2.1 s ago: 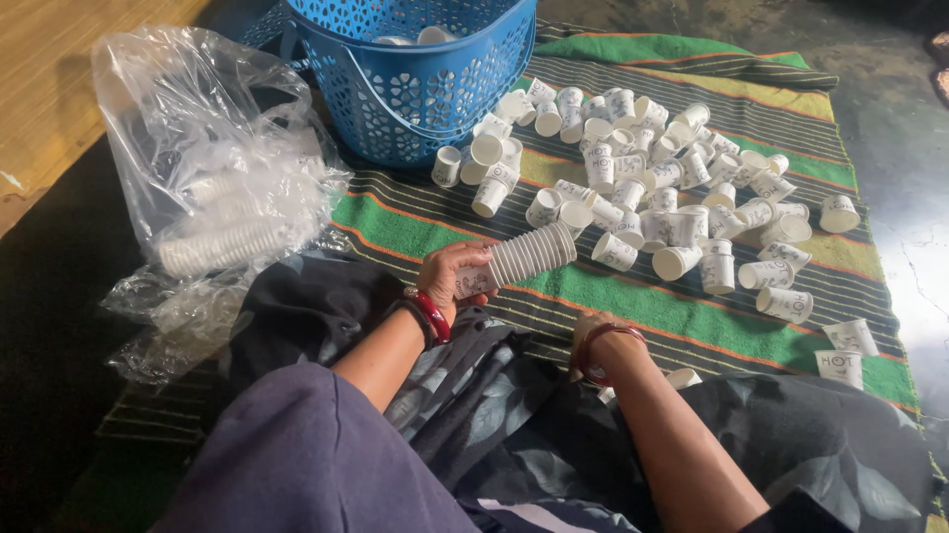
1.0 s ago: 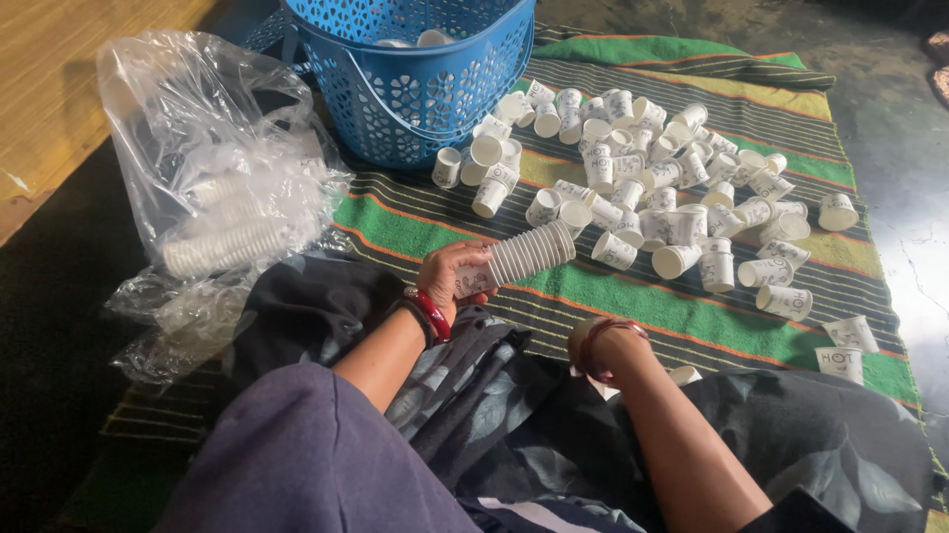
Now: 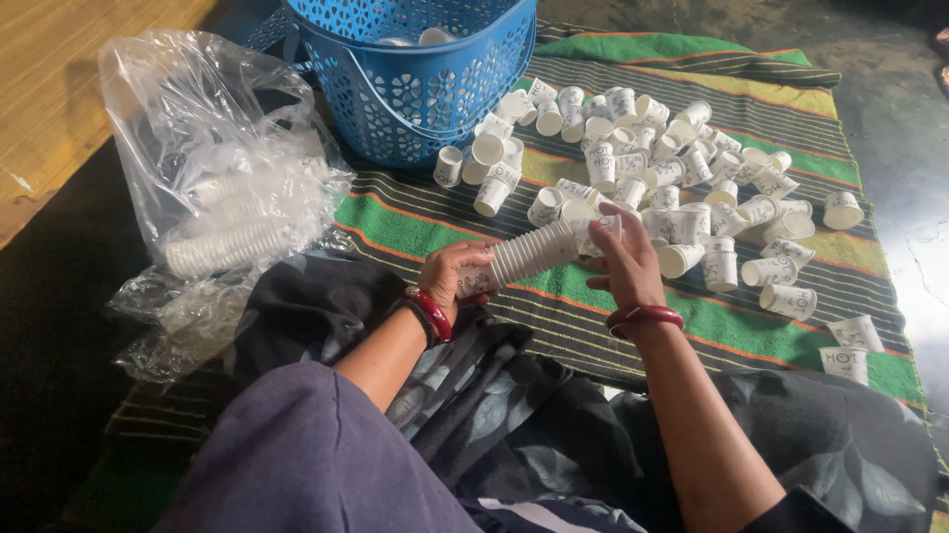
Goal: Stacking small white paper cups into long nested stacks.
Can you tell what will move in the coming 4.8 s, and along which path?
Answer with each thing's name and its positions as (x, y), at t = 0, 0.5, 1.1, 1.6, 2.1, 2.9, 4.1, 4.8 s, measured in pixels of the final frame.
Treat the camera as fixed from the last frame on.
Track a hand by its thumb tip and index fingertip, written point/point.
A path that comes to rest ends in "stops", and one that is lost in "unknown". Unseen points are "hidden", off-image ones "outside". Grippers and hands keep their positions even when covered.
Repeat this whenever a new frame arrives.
white paper cup: (598, 237) (570, 255) hidden hidden hidden hidden hidden hidden
white paper cup: (617, 251) (617, 251) (617, 254) (617, 256) (596, 232) (569, 242) hidden hidden
white paper cup: hidden hidden hidden hidden hidden (635, 232) (635, 232) (601, 215)
right hand: (597, 226)/(605, 206) (583, 234)/(562, 221) (577, 276)/(578, 229) (612, 279)/(611, 256) (610, 215)/(613, 240) (577, 223)/(569, 213) (557, 268)/(575, 270) (619, 213)/(634, 190)

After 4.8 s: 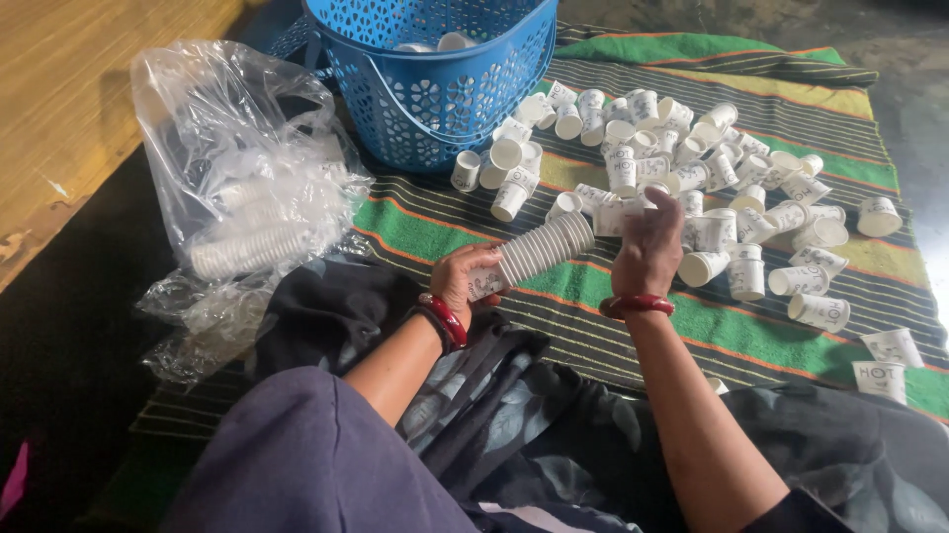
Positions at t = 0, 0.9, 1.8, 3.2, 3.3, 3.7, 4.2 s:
white paper cup: (617, 219) (590, 234) hidden hidden hidden hidden hidden
white paper cup: (716, 386) (716, 386) hidden (634, 243) stops
right hand: (635, 218)/(651, 194) (621, 236)/(619, 228) (635, 418)/(673, 391) (619, 243)/(673, 200) (625, 242)/(659, 204) (670, 238)/(658, 205) (678, 237)/(671, 208)

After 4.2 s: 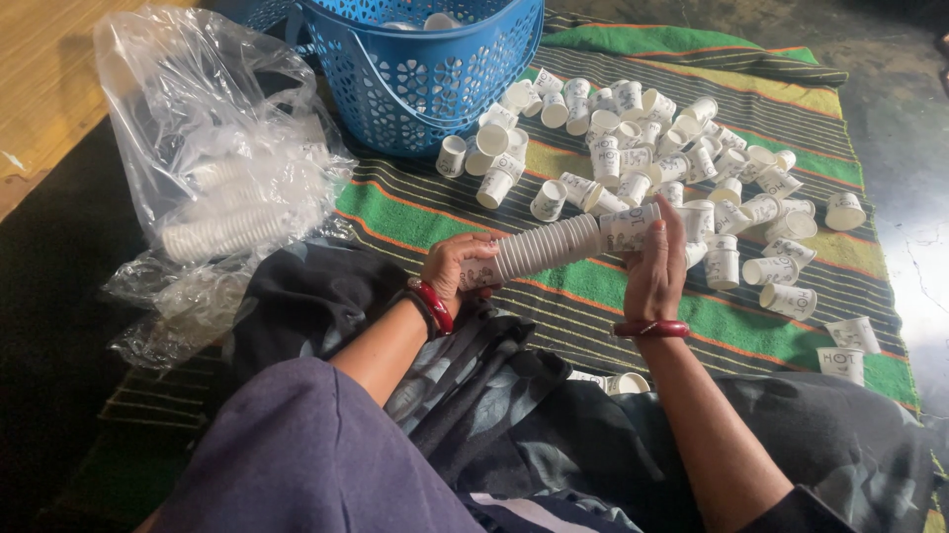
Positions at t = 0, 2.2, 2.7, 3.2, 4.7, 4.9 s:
long stack of white paper cups: (537, 249) (533, 241) (524, 238) (521, 238) (629, 149) (625, 147)
left hand: (488, 245)/(503, 241) (522, 286)/(526, 240) (515, 280)/(518, 235) (515, 276)/(516, 236) (610, 203)/(622, 160) (613, 196)/(622, 160)

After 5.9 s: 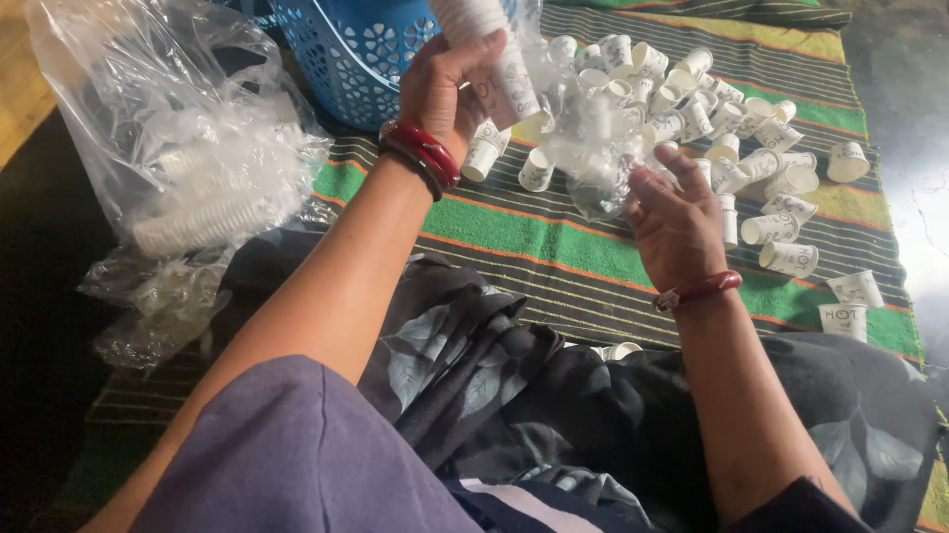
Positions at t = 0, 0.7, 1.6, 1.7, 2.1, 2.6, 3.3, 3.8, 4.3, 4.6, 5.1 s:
long stack of white paper cups: (482, 37) (573, 135) (575, 65) (585, 63) (608, 87) (572, 98) (558, 165) (551, 214) (563, 237) (569, 214) (564, 219)
clear plastic sleeve: (596, 141) (638, 153) (640, 192) (645, 188) (663, 208) (622, 210) (602, 240) (607, 239) (602, 241) (601, 214) (580, 219)
left hand: (491, 42)/(488, 26) (594, 182)/(587, 145) (628, 126)/(592, 40) (639, 129)/(606, 39) (659, 164)/(647, 93) (620, 170)/(605, 124) (577, 95)/(550, 89) (570, 203)/(548, 182) (558, 227)/(560, 203) (545, 201)/(549, 191) (547, 159)/(533, 195)
right hand: (645, 179)/(660, 149) (667, 150)/(678, 141) (697, 126)/(690, 130) (706, 121)/(693, 126) (737, 120)/(696, 115) (588, 206)/(644, 109) (542, 232)/(577, 160) (544, 255)/(560, 175) (540, 263)/(547, 161) (558, 247)/(584, 151) (548, 235)/(561, 187)

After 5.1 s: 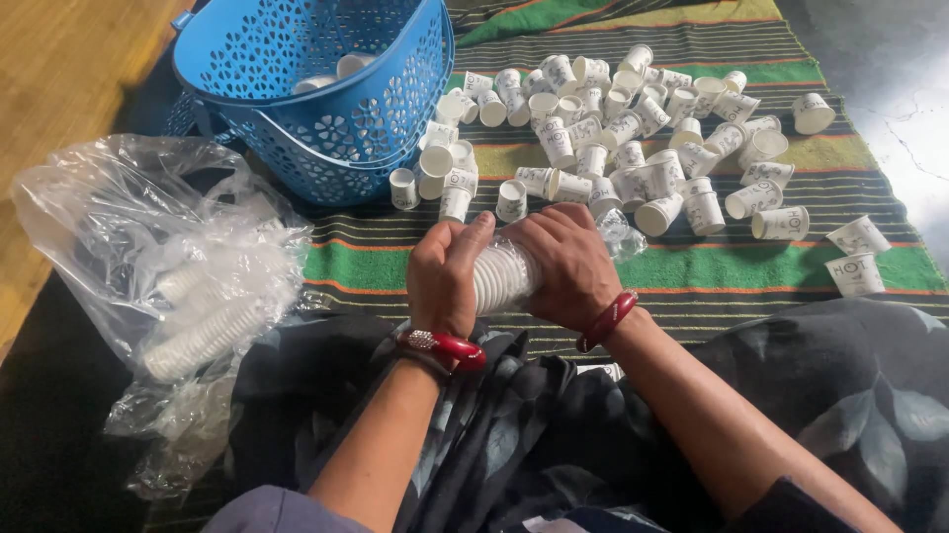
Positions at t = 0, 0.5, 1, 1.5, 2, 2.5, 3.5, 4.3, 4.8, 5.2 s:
long stack of white paper cups: (519, 266) (517, 275) (481, 294) (450, 276) (470, 248) (450, 255) (450, 212) (450, 198) (407, 207) (441, 213)
clear plastic sleeve: (534, 262) (529, 270) (481, 286) (449, 270) (468, 242) (449, 251) (449, 208) (450, 198) (407, 207) (441, 213)
left hand: (483, 218)/(483, 250) (473, 212)/(485, 242) (470, 224)/(500, 236) (432, 216)/(473, 223) (472, 212)/(488, 224) (454, 215)/(474, 223) (468, 259)/(466, 246) (490, 179)/(480, 186) (424, 162)/(447, 162) (464, 178)/(479, 182)
right hand: (509, 283)/(507, 237) (500, 299)/(484, 250) (464, 307)/(455, 258) (441, 324)/(439, 267) (468, 276)/(466, 256) (457, 305)/(466, 296) (496, 239)/(483, 196) (488, 241)/(526, 216) (461, 238)/(481, 194) (505, 236)/(526, 238)

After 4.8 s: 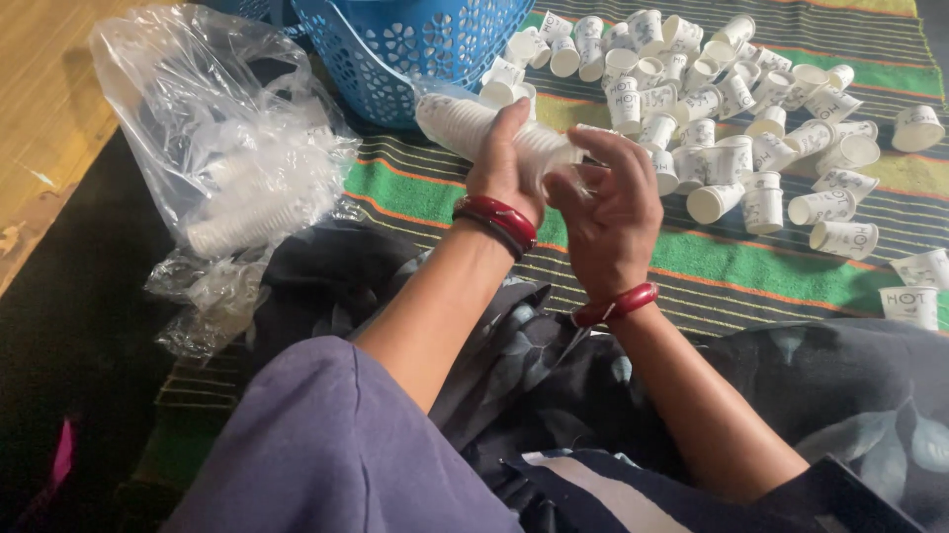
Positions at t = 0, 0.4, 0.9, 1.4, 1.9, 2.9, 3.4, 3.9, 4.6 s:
long stack of white paper cups: (497, 138) (530, 151) (545, 121) (589, 106) outside outside outside stops
clear plastic sleeve: (497, 138) (530, 151) (545, 118) (589, 101) outside outside outside stops
left hand: (520, 96)/(540, 103) (560, 121)/(570, 130) (577, 138)/(578, 137) (602, 168)/(567, 140) outside outside (497, 184)/(485, 140) (486, 203)/(480, 165) (487, 213)/(486, 183)
right hand: (549, 178)/(582, 136) (590, 188)/(615, 193) (571, 190)/(619, 167) (577, 208)/(621, 188) (544, 229)/(581, 182) (537, 258)/(551, 251) (630, 138)/(659, 111) (589, 88)/(623, 43) (576, 120)/(594, 81)

